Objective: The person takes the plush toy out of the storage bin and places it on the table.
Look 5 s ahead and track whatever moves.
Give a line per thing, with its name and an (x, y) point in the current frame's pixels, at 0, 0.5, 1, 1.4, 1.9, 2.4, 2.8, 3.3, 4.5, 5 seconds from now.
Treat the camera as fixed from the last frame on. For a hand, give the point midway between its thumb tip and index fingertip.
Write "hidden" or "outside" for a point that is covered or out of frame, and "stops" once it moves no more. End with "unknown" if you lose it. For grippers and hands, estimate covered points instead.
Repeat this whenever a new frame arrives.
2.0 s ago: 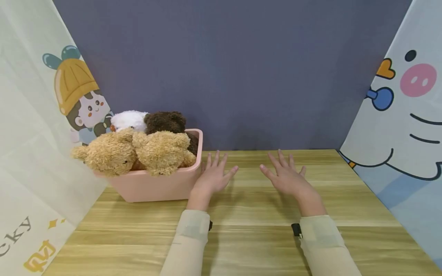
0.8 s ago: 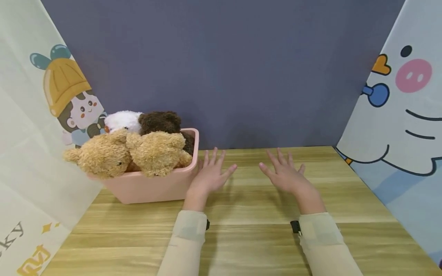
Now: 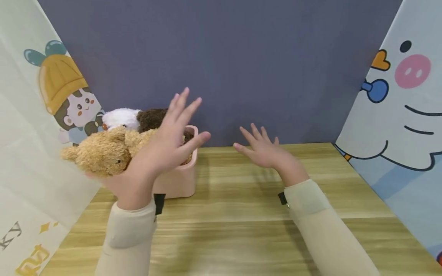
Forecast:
tan teddy bear: (140, 143) (140, 143) (140, 143) (140, 143) (140, 143) (140, 143) (154, 154) (153, 157) (155, 157) (161, 156)
pink plastic storage bin: (169, 179) (169, 179) (149, 183) (150, 184) (153, 185) (152, 184) (151, 183) (152, 184) (158, 183) (160, 183)
left hand: (205, 116) (97, 118) (91, 165) (104, 172) (104, 174) (102, 173) (101, 172) (103, 174) (116, 170) (116, 170)
right hand: (239, 136) (201, 141) (182, 155) (183, 156) (183, 157) (182, 155) (163, 143) (163, 150) (172, 150) (172, 147)

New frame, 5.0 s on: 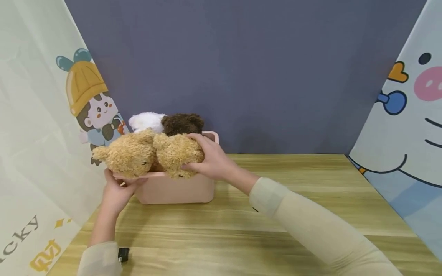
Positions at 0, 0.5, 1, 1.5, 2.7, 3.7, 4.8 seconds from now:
tan teddy bear: (178, 155) (180, 151) (183, 146) (189, 139) (259, 110) (248, 148) (249, 146)
right hand: (184, 151) (187, 144) (190, 137) (201, 124) (284, 90) (257, 129) (257, 129)

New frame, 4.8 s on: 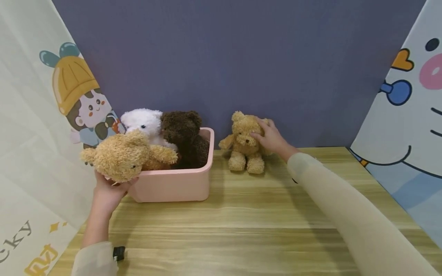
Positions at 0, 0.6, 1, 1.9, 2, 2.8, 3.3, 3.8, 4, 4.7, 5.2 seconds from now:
dark brown teddy bear: (184, 138) (184, 138) (184, 138) (184, 138) (184, 138) (184, 138) (184, 138) (181, 139) (179, 141) (196, 126) (216, 115)
right hand: (255, 124) (256, 119) (254, 122) (248, 127) (249, 128) (223, 99) (178, 113) (178, 132) (178, 136) (205, 97) (244, 80)

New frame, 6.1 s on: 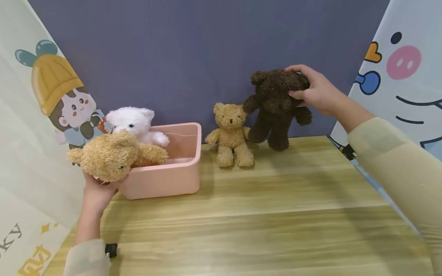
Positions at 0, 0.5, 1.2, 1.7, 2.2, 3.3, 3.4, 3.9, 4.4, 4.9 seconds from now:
dark brown teddy bear: (278, 107) (287, 131) (282, 135) (280, 136) (278, 132) stops
right hand: (291, 78) (295, 103) (294, 118) (296, 121) (294, 113) (286, 101) (286, 100) (284, 88) (265, 74) (216, 75)

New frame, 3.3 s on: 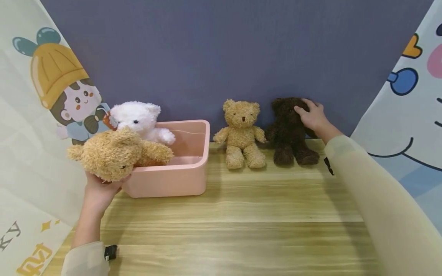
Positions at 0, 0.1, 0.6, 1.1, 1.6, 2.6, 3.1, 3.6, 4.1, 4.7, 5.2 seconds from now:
tan teddy bear: (117, 154) (117, 154) (117, 154) (117, 154) (117, 154) (117, 154) (108, 155) (102, 158) (107, 160) (109, 158) (123, 143)
pink plastic storage bin: (162, 174) (162, 174) (161, 173) (159, 173) (159, 174) (161, 174) (159, 176) (153, 183) (152, 184) (150, 186) (153, 179)
right hand: (304, 99) (304, 98) (302, 85) (283, 69) (228, 69) (128, 112) (102, 136) (96, 155) (105, 155) (107, 153) (125, 134)

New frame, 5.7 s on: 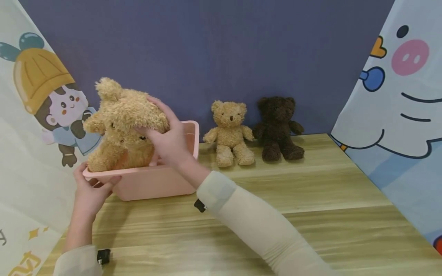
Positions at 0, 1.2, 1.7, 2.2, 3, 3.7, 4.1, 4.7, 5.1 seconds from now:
tan teddy bear: (126, 129) (205, 121) (247, 119) (249, 144) (235, 175) (232, 171) (234, 170) (233, 164) (235, 167)
right hand: (140, 110) (259, 121) (305, 118) (279, 124) (244, 151) (234, 147) (237, 148) (239, 138) (244, 140)

